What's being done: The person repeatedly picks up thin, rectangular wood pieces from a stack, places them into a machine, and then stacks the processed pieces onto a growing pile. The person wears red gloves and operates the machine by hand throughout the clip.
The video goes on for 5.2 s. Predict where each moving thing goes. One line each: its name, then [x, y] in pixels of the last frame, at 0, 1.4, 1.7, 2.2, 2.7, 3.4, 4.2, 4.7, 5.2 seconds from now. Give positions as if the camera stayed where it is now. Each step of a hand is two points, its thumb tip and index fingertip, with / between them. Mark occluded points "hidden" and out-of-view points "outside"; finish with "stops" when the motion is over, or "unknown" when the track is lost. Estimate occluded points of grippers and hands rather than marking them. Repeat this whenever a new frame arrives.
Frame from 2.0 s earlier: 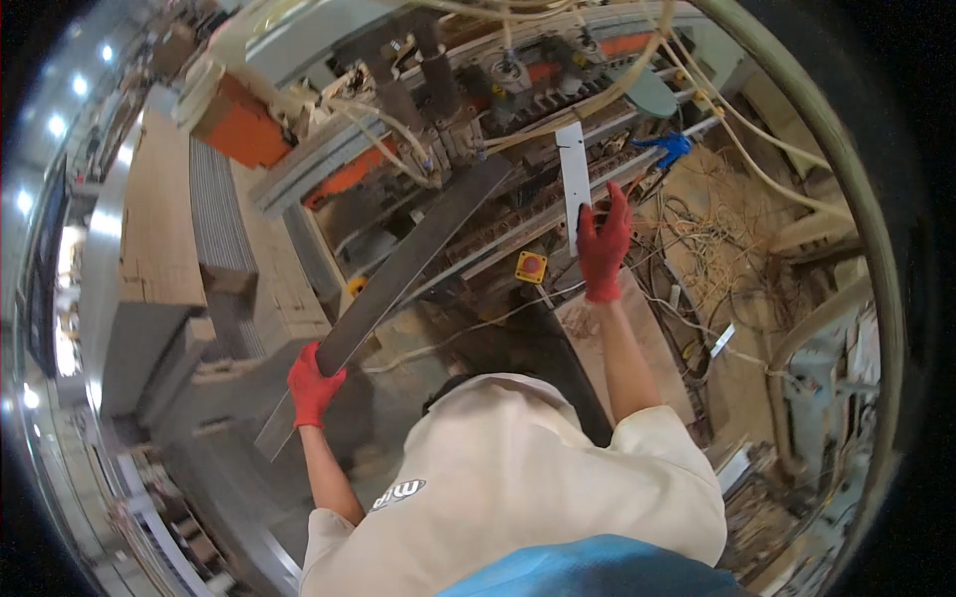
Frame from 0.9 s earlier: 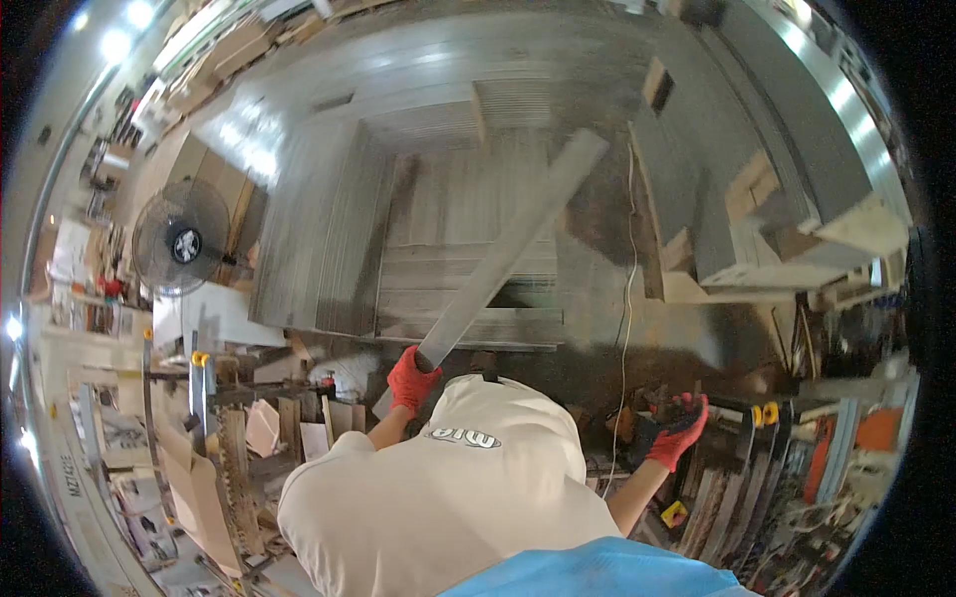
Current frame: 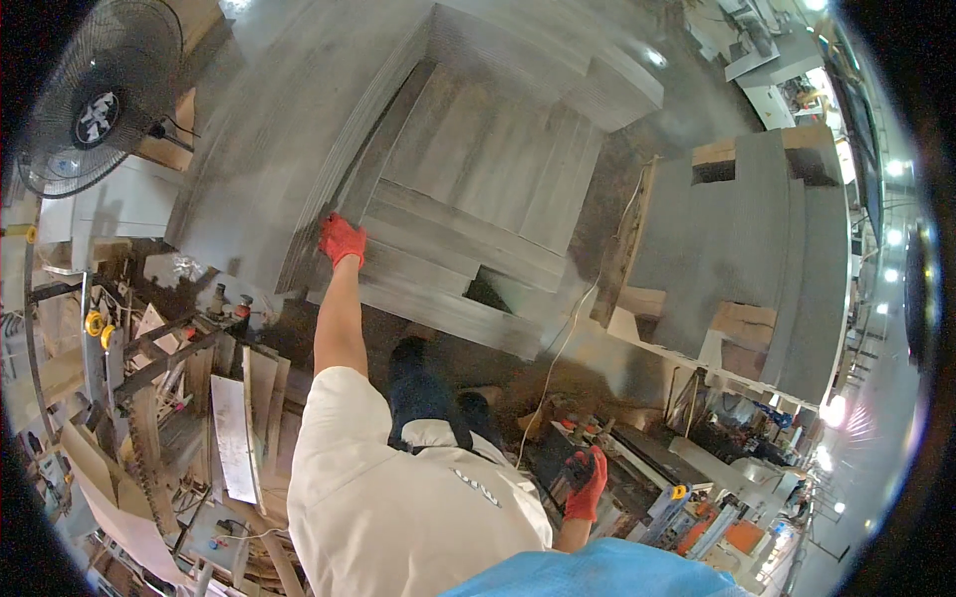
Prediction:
long gray wood strip: [372, 161] [404, 183] hidden hidden hidden hidden hidden hidden hidden
long gray wood strip: hidden [790, 266] [790, 266] [790, 266] [779, 289] [721, 376] [668, 483] [676, 462] [677, 461]
short white board with holes: [719, 530] [719, 530] [719, 530] [719, 530] [719, 530] [719, 530] [719, 530] outside [652, 596]
left hand: [359, 228]/[333, 213] [521, 402]/[519, 389] [599, 397]/[603, 385] [748, 388]/[765, 373] [756, 366]/[760, 354] [736, 408]/[736, 410] [695, 451]/[705, 456] [696, 458]/[705, 457] [696, 459]/[704, 457]
right hand: [598, 456]/[595, 447] [648, 512]/[659, 514] [654, 501]/[647, 503] [650, 504]/[644, 507] [636, 513]/[631, 516] [649, 510]/[644, 510] [634, 540]/[629, 536] [588, 572]/[578, 582] [596, 570]/[600, 579]

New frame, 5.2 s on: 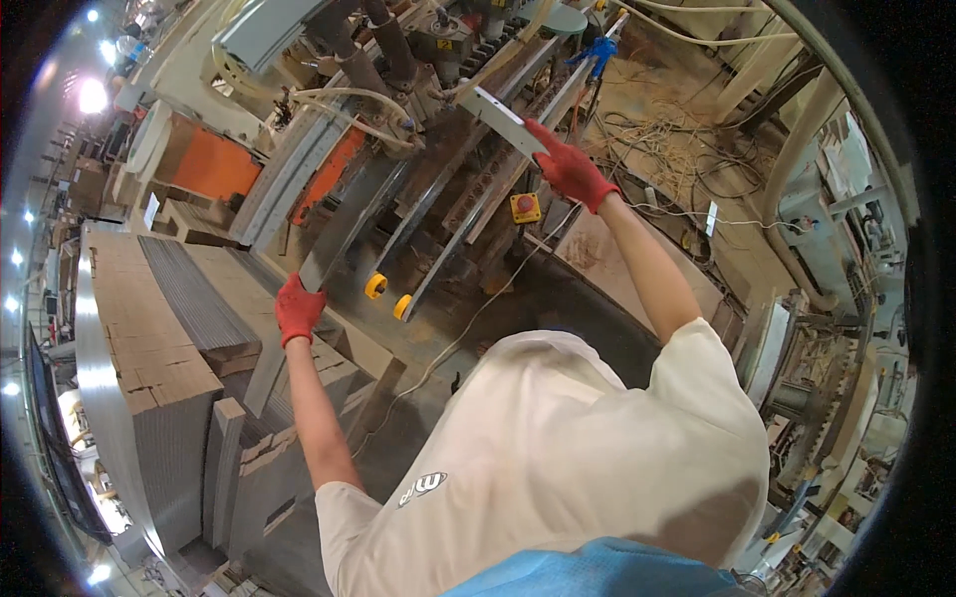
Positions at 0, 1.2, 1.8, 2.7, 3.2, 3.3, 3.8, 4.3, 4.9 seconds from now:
long gray wood strip: [332, 242] [325, 248] [326, 244] [329, 245] [323, 248] [321, 247] [323, 250] [362, 278] [470, 372]
short white board with holes: [508, 125] [491, 126] [495, 128] [492, 130] [493, 130] [490, 130] [494, 130] [529, 108] [542, 110]
left hand: [322, 288]/[304, 281] [321, 288]/[302, 283] [321, 287]/[301, 283] [320, 290]/[302, 281] [316, 286]/[299, 278] [316, 289]/[296, 278] [319, 294]/[296, 275] [360, 338]/[333, 321] [443, 482]/[444, 498]
right hand: [539, 159]/[530, 126] [532, 158]/[505, 128] [526, 153]/[524, 139] [523, 154]/[524, 147] [517, 145]/[526, 157] [517, 143]/[526, 162] [522, 156]/[522, 142] [546, 121]/[560, 100] [485, 151]/[481, 147]

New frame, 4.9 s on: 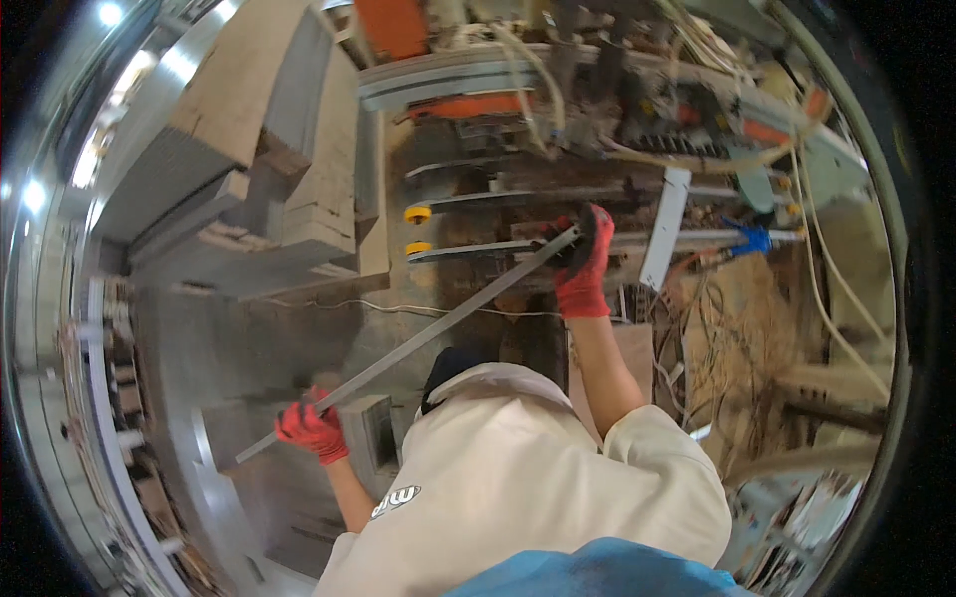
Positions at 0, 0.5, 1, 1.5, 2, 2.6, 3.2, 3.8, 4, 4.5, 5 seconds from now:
long gray wood strip: [415, 340] [358, 404] [362, 540] [359, 552] [380, 537] hidden hidden hidden hidden hidden hidden
long gray wood strip: hidden hidden hidden hidden hidden hidden [140, 257] [140, 257] [140, 257] [140, 257] [196, 248]
left hand: [315, 389]/[303, 400] [404, 499]/[383, 507] [408, 531]/[412, 544] [399, 550]/[402, 563] [419, 531]/[433, 532] [422, 466]/[418, 470] [351, 348]/[346, 346] [288, 214]/[260, 218] [241, 202]/[217, 210] [220, 213]/[219, 214] [262, 231]/[266, 216]
right hand: [592, 210]/[594, 204] [414, 246]/[409, 240] [347, 383]/[351, 383] [426, 356]/[425, 355] [453, 373]/[459, 373] [470, 357]/[467, 348] [474, 226]/[485, 219] [480, 229]/[493, 229] [471, 232]/[483, 232] [484, 230]/[497, 232] [480, 226]/[491, 227]

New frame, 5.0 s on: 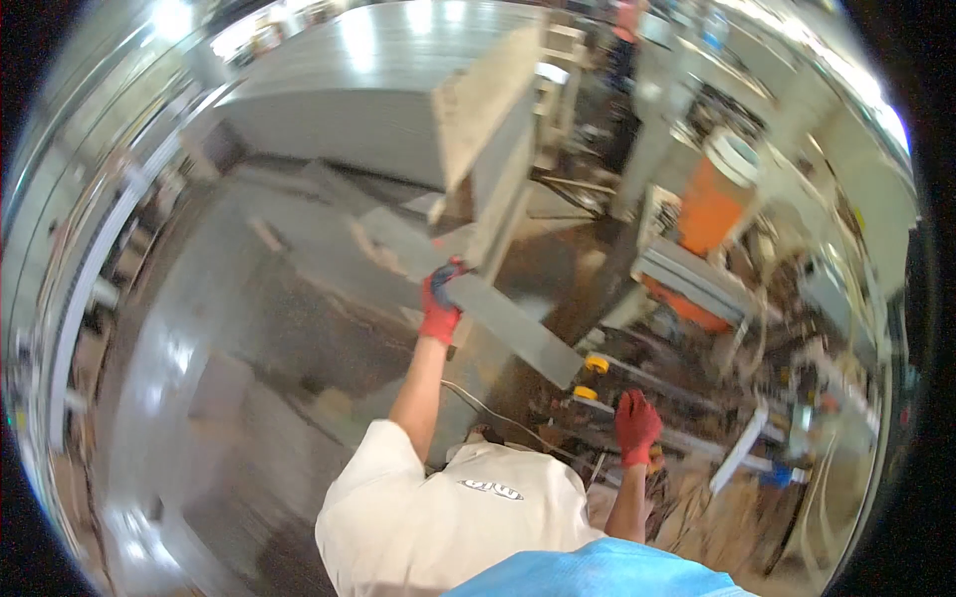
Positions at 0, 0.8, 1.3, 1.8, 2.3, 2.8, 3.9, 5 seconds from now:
long gray wood strip: [441, 272] [662, 398] [685, 362] [651, 332] [651, 329] [654, 334] stops
short white board with holes: [738, 449] [738, 449] [738, 449] [741, 447] [728, 433] [723, 421] stops
left hand: [443, 270]/[453, 258] [516, 338]/[528, 314] [566, 298]/[557, 273] [568, 298]/[562, 275] [572, 301]/[570, 275] [569, 298]/[567, 276] stops
right hand: [627, 395]/[630, 398] [677, 405]/[684, 410] [681, 349]/[683, 352] [728, 443]/[745, 455] [708, 456]/[730, 440] [699, 452]/[724, 427] stops

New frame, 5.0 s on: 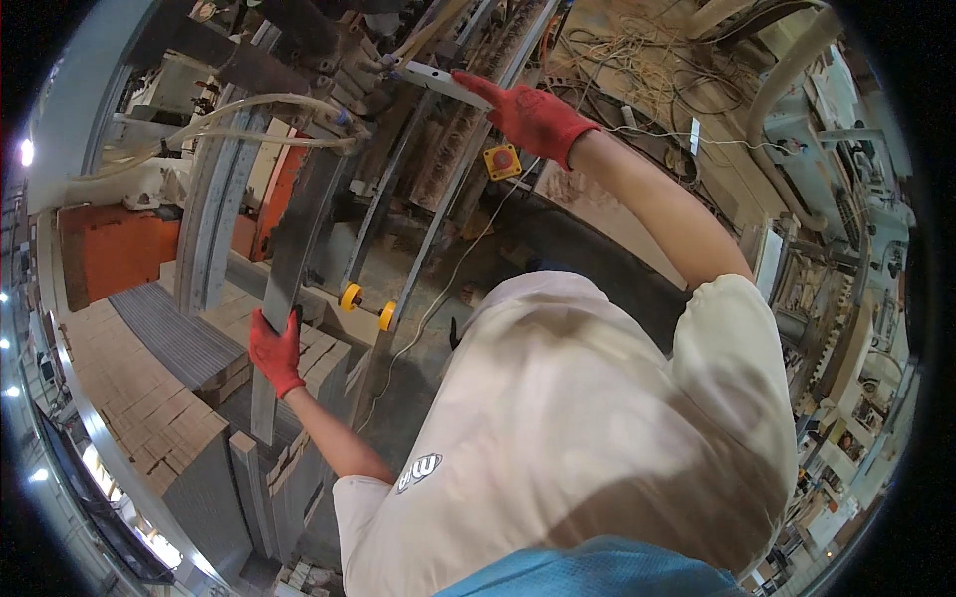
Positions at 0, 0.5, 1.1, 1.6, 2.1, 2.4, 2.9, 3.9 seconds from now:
long gray wood strip: [290, 257] [289, 249] [285, 237] [281, 252] [285, 272] [295, 249] [442, 307] [528, 473]
short white board with holes: [451, 87] [441, 85] [432, 85] [437, 86] [470, 68] [496, 52] [507, 50] [507, 50]
left hand: [291, 311]/[264, 312] [289, 309]/[262, 312] [287, 310]/[262, 306] [293, 312]/[264, 297] [293, 325]/[267, 305] [296, 338]/[272, 314] [398, 426]/[388, 441] [614, 435]/[618, 456]
right hand: [496, 114]/[461, 70] [495, 116]/[453, 72] [487, 112]/[441, 75] [496, 120]/[458, 78] [506, 101]/[485, 59] [505, 52]/[493, 33] [482, 159]/[495, 105] [456, 464]/[442, 465]

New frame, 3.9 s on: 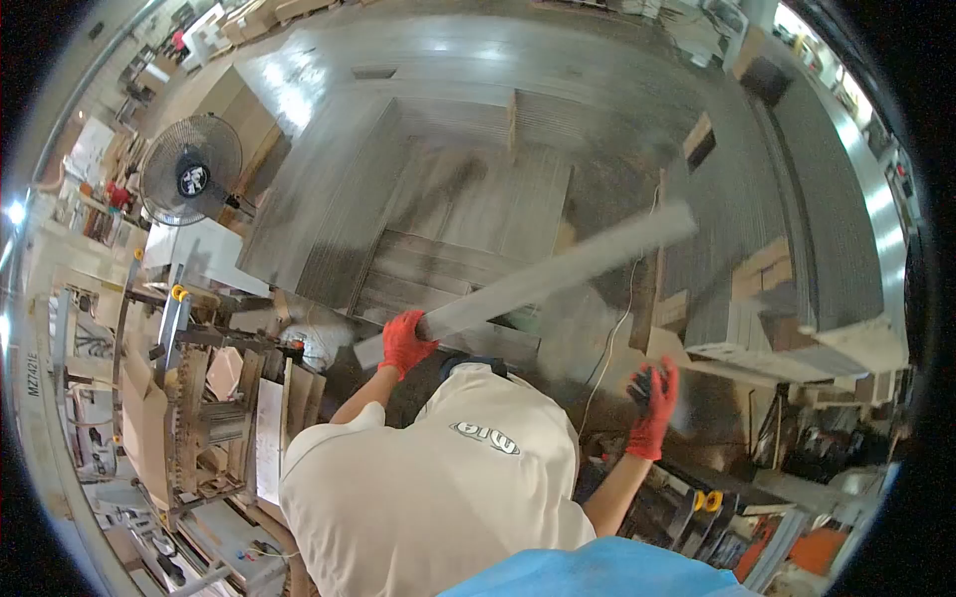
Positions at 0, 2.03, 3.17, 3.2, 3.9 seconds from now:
long gray wood strip: hidden hidden [844, 278] [844, 278] [827, 230]
left hand: [434, 341]/[421, 314] [454, 283]/[443, 282] [762, 342]/[767, 311] [775, 343]/[781, 311] [789, 288]/[785, 282]
right hand: [655, 372]/[662, 357] [609, 431]/[619, 427] [685, 505]/[676, 510] [685, 506]/[675, 512] [674, 521]/[667, 526]

